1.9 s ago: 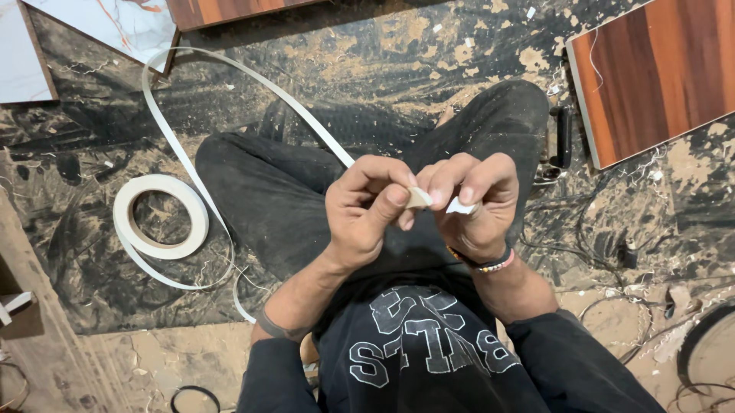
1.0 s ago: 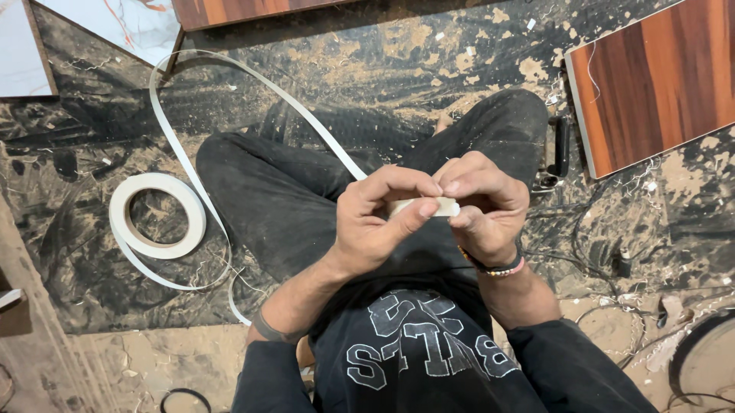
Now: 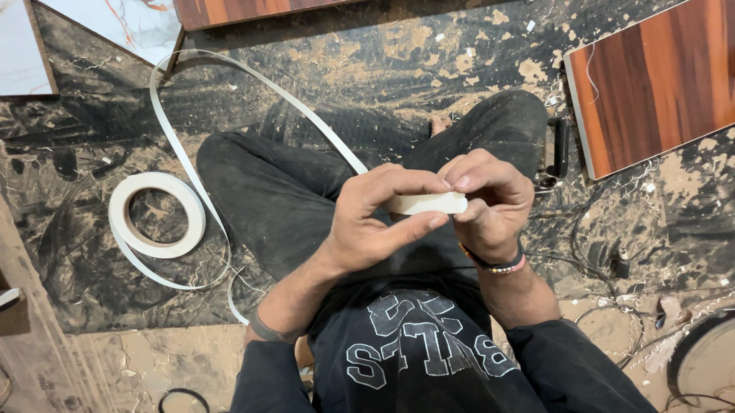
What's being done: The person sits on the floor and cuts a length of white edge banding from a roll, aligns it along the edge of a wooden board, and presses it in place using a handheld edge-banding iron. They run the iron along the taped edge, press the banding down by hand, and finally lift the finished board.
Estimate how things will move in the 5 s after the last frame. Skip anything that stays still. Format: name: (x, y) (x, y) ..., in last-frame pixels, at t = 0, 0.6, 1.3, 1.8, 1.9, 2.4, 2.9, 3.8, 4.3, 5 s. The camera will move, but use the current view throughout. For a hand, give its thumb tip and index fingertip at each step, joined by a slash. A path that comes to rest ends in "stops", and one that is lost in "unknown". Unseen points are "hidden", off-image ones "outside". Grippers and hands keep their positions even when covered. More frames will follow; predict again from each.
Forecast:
white edge banding strip: (327, 132) (453, 169) (452, 178) (356, 123) (336, 136) (312, 124) (322, 119) (306, 126) (345, 111) (183, 59)
long red-brown wood-grain board: (258, 8) (258, 8) (258, 8) (258, 8) (258, 8) hidden hidden hidden hidden outside
left hand: (439, 224)/(439, 189) (417, 195)/(410, 158) (412, 196)/(403, 166) (440, 198)/(438, 169) (429, 193)/(435, 172) (429, 183)/(417, 170) (436, 184)/(431, 171) (432, 177)/(430, 166) (418, 171)/(422, 161) (283, 56)/(298, 23)
right hand: (467, 214)/(463, 186) (547, 165)/(543, 137) (525, 172)/(525, 139) (462, 214)/(482, 190) (464, 222)/(472, 200) (431, 205)/(443, 177) (448, 215)/(461, 173) (476, 151)/(457, 150) (495, 159)/(482, 151) outside

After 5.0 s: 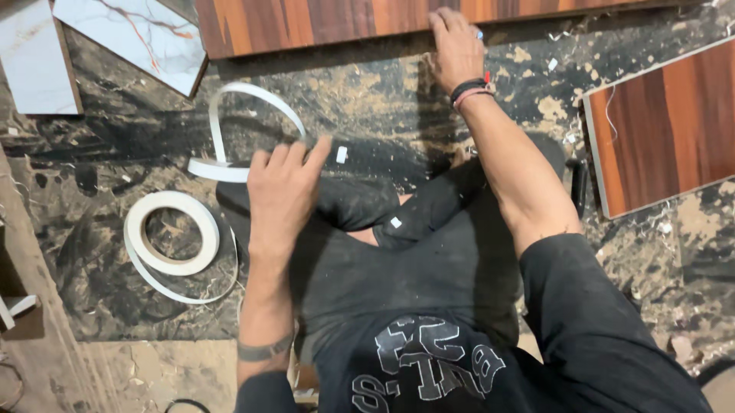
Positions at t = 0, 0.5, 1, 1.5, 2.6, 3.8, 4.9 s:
white edge banding strip: (218, 172) (155, 219) hidden hidden (316, 266) (585, 334) (694, 272)
long red-brown wood-grain board: (396, 16) (433, 17) (429, 80) (379, 187) (448, 302) (505, 286) (538, 335)
left hand: (307, 160)/(322, 135) (60, 226)/(63, 215) unknown
right hand: (430, 56)/(431, 15) (435, 18)/outside (411, 118)/(399, 91) (360, 183)/(355, 176) (456, 292)/(486, 286) (572, 265)/(606, 245) (730, 278)/(717, 276)

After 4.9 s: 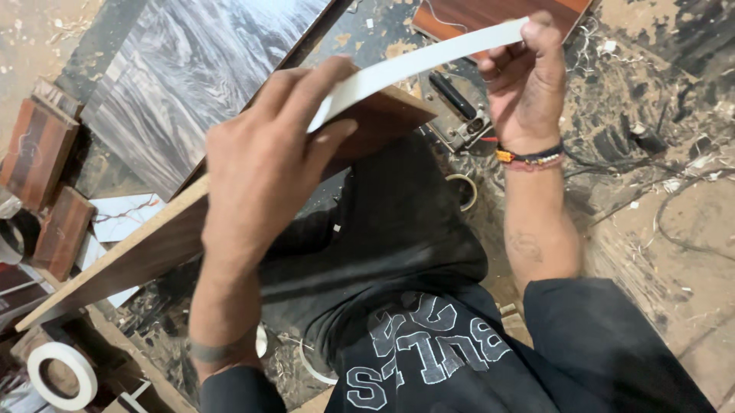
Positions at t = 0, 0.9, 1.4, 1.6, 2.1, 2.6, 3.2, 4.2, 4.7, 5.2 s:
white edge banding strip: (408, 64) (382, 118) (372, 118) (376, 116) (386, 119) (393, 118) (413, 110) (392, 117) stops
long red-brown wood-grain board: (201, 206) (342, 149) (352, 146) (381, 133) (371, 141) (386, 132) (406, 123) (396, 130) stops
metal iron with black handle: (457, 106) (457, 106) (457, 106) (457, 106) (457, 106) (457, 106) (447, 104) (432, 116) (424, 111) (426, 110)
left hand: (354, 123)/(340, 65) (345, 129)/(339, 89) (361, 123)/(309, 106) (356, 122)/(307, 110) (351, 127)/(347, 118) (328, 152)/(347, 129) (334, 154)/(346, 136) (325, 155)/(330, 139) (332, 150)/(332, 141) (332, 150)/(329, 145)
right hand: (526, 32)/(522, 39) (437, 115)/(427, 104) (430, 115)/(418, 109) (430, 114)/(427, 104) (424, 122)/(424, 114) (422, 124)/(425, 113) (425, 85)/(436, 73) (463, 86)/(465, 100) (454, 76)/(464, 90) (452, 75)/(464, 92)

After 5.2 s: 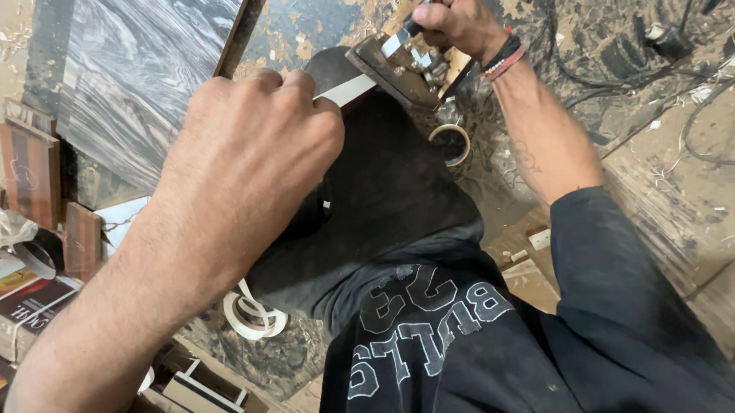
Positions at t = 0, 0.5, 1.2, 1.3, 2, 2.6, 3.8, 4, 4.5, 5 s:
white edge banding strip: (342, 92) (331, 103) (239, 132) (209, 137) (167, 170) (239, 141) (251, 123) (250, 123) (243, 128) (270, 124)
long red-brown wood-grain board: (348, 104) (330, 116) (257, 167) (244, 172) (100, 309) (112, 300) (124, 283) (123, 278) (143, 267) (262, 165)
metal iron with black handle: (397, 63) (369, 66) (334, 87) (322, 84) (316, 81) (283, 112) (324, 92) (320, 90) (321, 86) (359, 76)
left hand: (280, 143)/(273, 138) (275, 128)/(277, 111) (242, 144)/(211, 129) (234, 141)/(165, 107) (233, 158)/(210, 143) (237, 165)/(227, 160) (248, 145)/(227, 148) (245, 144)/(224, 147) (242, 144)/(221, 154) (239, 147)/(222, 158)
right hand: (418, 15)/(438, 31) (397, 4)/(407, 26) (377, 17)/(389, 34) (374, 8)/(393, 29) outside (347, 14)/(368, 28) (375, 12)/(390, 32) (372, 16)/(382, 33) (383, 20)/(393, 26) (378, 23)/(383, 29)

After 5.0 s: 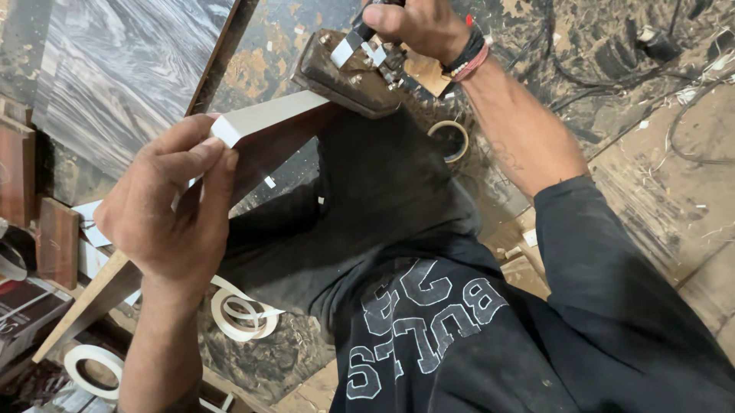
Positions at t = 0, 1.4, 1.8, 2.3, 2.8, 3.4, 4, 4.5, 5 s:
white edge banding strip: (262, 116) (277, 107) (274, 105) (138, 249) (275, 95) (274, 93) (272, 91) (311, 49) (334, 14)
long red-brown wood-grain board: (253, 161) (253, 150) (251, 151) (118, 267) (114, 267) (117, 268) (250, 155) (297, 110) (153, 217)
metal iron with black handle: (354, 69) (413, 43) (432, 31) stops
left hand: (227, 141)/(208, 152) (240, 144)/(217, 151) (228, 141)/(218, 142) (233, 143)/(223, 140) (239, 135)/(225, 137) (237, 138)/(218, 135) (219, 119)/(205, 128) (262, 67)/(255, 68) (284, 70)/(273, 69)
right hand: (371, 15)/(375, 22) (373, 1)/outside (330, 31)/(289, 20) (167, 70)/(184, 80) (339, 28)/(309, 22) (253, 159)/(152, 28) (344, 116)/(327, 51) (372, 88)/(375, 40) outside

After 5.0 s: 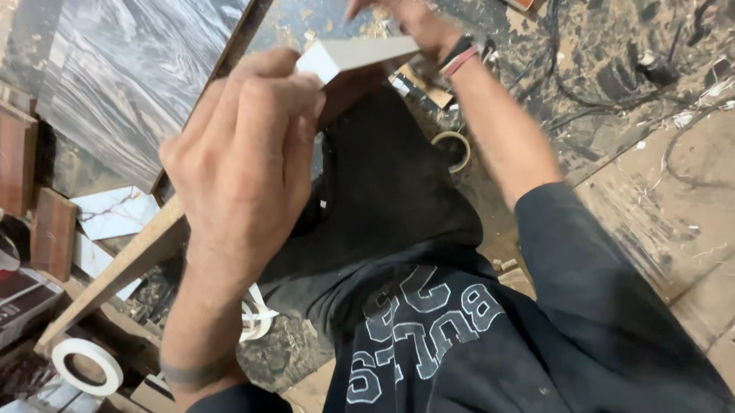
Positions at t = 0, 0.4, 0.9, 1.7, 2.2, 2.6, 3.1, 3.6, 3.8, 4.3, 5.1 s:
white edge banding strip: (350, 54) (325, 63) (313, 59) (296, 53) (331, 56) (344, 57) (330, 58) (330, 62) (349, 59) stops
long red-brown wood-grain board: (172, 235) (158, 230) (149, 234) (143, 235) (159, 236) (310, 110) (301, 120) (303, 119) (299, 121) (295, 122) (292, 124)
left hand: (300, 100)/(291, 101) (300, 103)/(286, 100) (302, 90)/(284, 96) (290, 92)/(275, 87) (293, 89)/(279, 95) (292, 94)/(277, 100) (284, 95)/(274, 100) (291, 99)/(271, 110) (282, 108)/(269, 112) (283, 102)/(266, 106) (283, 103)/(266, 109)
right hand: outside/(359, 12) (354, 1)/(331, 19) (301, 33)/(278, 28) (339, 27)/(330, 39) outside (420, 43)/(412, 54) (415, 44)/(426, 44) (417, 42)/(414, 54) (419, 49)/(406, 49) (411, 43)/(400, 55) (414, 45)/(405, 45)

